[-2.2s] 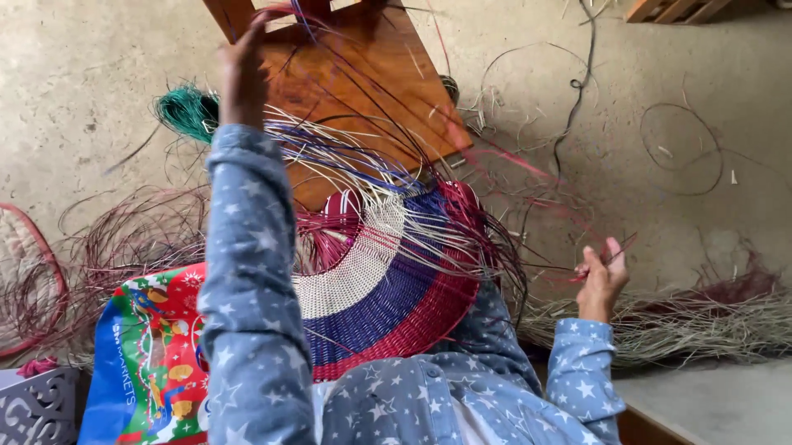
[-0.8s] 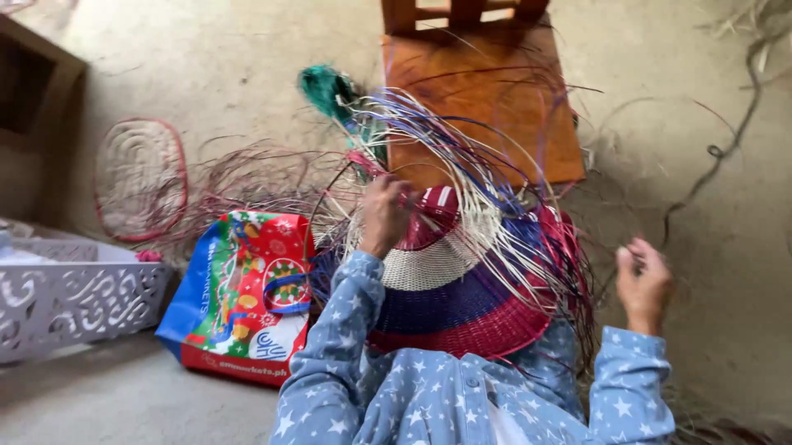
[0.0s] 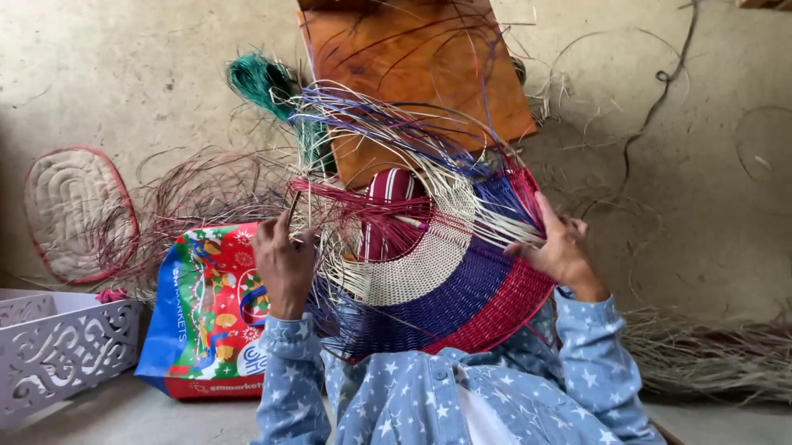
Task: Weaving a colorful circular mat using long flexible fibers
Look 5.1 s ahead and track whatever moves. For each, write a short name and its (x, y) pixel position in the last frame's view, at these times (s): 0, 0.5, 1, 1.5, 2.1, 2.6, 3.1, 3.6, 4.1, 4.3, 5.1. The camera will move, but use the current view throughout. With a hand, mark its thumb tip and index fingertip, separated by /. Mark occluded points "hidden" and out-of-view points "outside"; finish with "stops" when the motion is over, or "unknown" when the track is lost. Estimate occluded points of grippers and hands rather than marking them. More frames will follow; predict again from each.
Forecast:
red, blue and cream woven mat: (433, 262) (441, 276) (418, 283) (431, 277) (441, 276) (451, 278) (448, 282) (446, 272) (457, 241) (508, 224) (561, 218)
left hand: (314, 232)/(293, 215) (485, 169)/(466, 177) unknown
right hand: (504, 249)/(534, 195) (489, 278)/(517, 235) (476, 276)/(504, 238) (516, 284)/(531, 244) (557, 339)/(567, 322) (538, 205)/(533, 189) (537, 192)/(537, 190) (548, 186)/(548, 182) (587, 152)/(587, 148) (688, 105)/(696, 93) outside

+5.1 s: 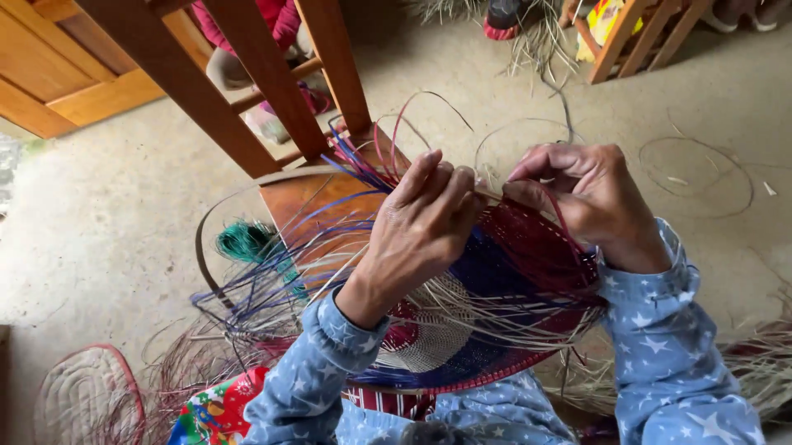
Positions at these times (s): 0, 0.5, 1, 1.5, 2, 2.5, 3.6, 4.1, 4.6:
red, blue and cream woven mat: (452, 303) (442, 297) (436, 310) (435, 313) (440, 311) (430, 308) (423, 310) (430, 305) (425, 303)
left hand: (469, 203)/(476, 190) (471, 202)/(460, 209) (462, 211)/(461, 203) (479, 202)/(482, 183) (497, 191)/(492, 189) (477, 167)/(472, 163) (466, 191)/(467, 176) (476, 169)/(475, 171) (462, 148)/(464, 142)
right hand: (513, 198)/(510, 188) (478, 164)/(482, 167) (674, 102)/(672, 110) (658, 17)/(636, 45) (777, 17)/(739, 7) (488, 197)/(473, 191) (612, 32)/(591, 40) (695, 26)/outside (471, 182)/(453, 170)

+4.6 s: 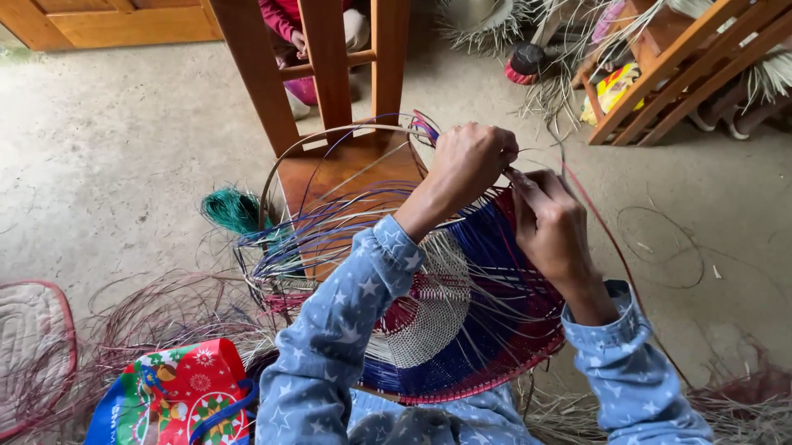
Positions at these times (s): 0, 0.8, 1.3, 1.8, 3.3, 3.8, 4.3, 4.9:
red, blue and cream woven mat: (439, 294) (438, 296) (437, 296) (439, 300) (421, 305) (423, 303) (435, 306) (420, 305)
left hand: (507, 158)/(510, 153) (496, 187)/(490, 184) (504, 172)/(496, 172) (506, 170)/(504, 172) (332, 341)/(331, 329) (243, 378)/(227, 362) (384, 306)/(373, 284) (384, 295)/(381, 287)
right hand: (516, 188)/(503, 173) (490, 190)/(494, 160) (716, 49)/(692, 39) (577, 161)/(573, 145) (504, 200)/(504, 162) (514, 214)/(513, 192) (526, 227)/(520, 198) (524, 235)/(519, 208)

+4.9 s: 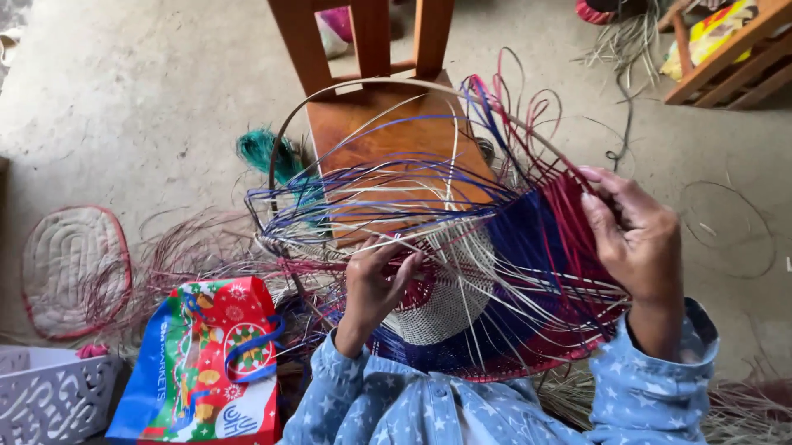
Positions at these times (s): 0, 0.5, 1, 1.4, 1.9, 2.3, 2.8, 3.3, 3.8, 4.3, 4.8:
red, blue and cream woven mat: (455, 269) (458, 274) (463, 283) (466, 283) (453, 281) (450, 282) (465, 287) (461, 288) (464, 288) (453, 277) (450, 281)
left hand: (417, 255)/(415, 246) (419, 256)/(414, 249) (418, 259)/(420, 251) (408, 264)/(411, 253) (415, 267)/(414, 254) (409, 266)/(411, 259) (421, 266)/(419, 261) (408, 270)/(409, 264) (408, 279)/(416, 270) (408, 256)/(409, 246) (434, 239)/(429, 237)
right hand: (587, 204)/(586, 172) (591, 208)/(589, 177) (590, 218)/(600, 181) (591, 227)/(606, 208) (589, 224)/(600, 199) (584, 225)/(593, 202) (595, 240)/(609, 212) (593, 244)/(610, 219) (611, 258)/(620, 230) (586, 218)/(590, 187) (542, 197)/(545, 182)

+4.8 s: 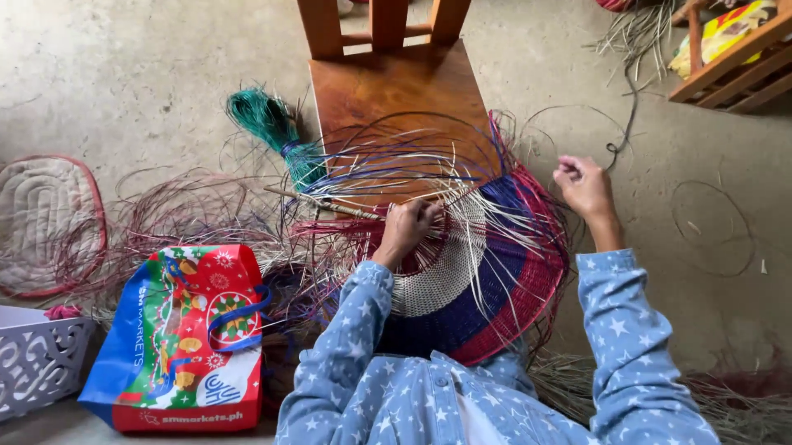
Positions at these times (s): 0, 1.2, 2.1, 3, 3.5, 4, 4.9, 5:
red, blue and cream woven mat: (452, 253) (451, 268) (449, 269) (453, 277) (436, 285) (437, 283) stops
left hand: (439, 210)/(433, 207) (423, 232)/(423, 230) (426, 231)/(423, 229) (427, 235)/(422, 235) (316, 280)/(313, 280) (318, 284)/(319, 285) (322, 286)/(323, 289) (324, 286)/(324, 289)
right hand: (552, 174)/(557, 158) (502, 73)/(511, 85) (473, 36)/(486, 48) (445, 241)/(433, 228) (441, 247)/(432, 229) (443, 238)/(435, 217) (437, 251)/(429, 235) (437, 251)/(429, 234)

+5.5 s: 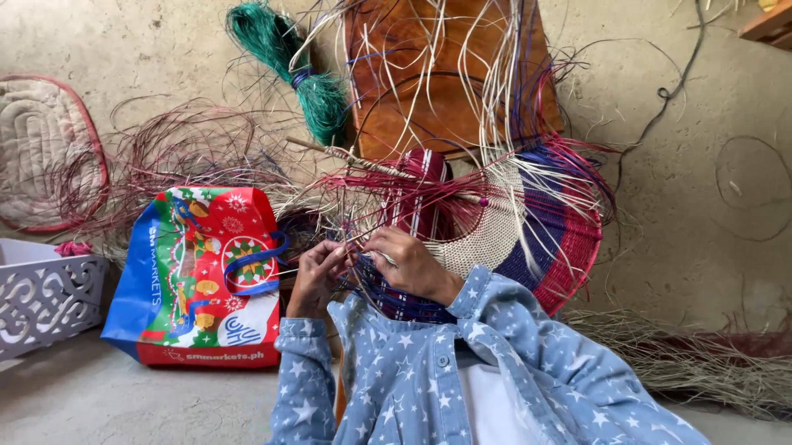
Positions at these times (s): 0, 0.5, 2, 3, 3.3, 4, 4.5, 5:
red, blue and cream woven mat: (476, 235) (482, 232) (488, 236) (493, 236) (488, 236) (499, 231) (493, 225) (489, 221)
left hand: (344, 248)/(346, 249) (354, 250)/(360, 244) (353, 254)/(359, 248) (360, 256)/(353, 242) (359, 257)/(348, 241) (364, 237)/(365, 242) (352, 214)/(353, 221) (350, 216)/(353, 216)
right hand: (376, 250)/(367, 244) (368, 248)/(359, 245) (363, 263)/(359, 258) (361, 246)/(366, 251) (365, 245)/(373, 252) (334, 212)/(336, 218) (340, 202)/(338, 213) (370, 225)/(364, 218)

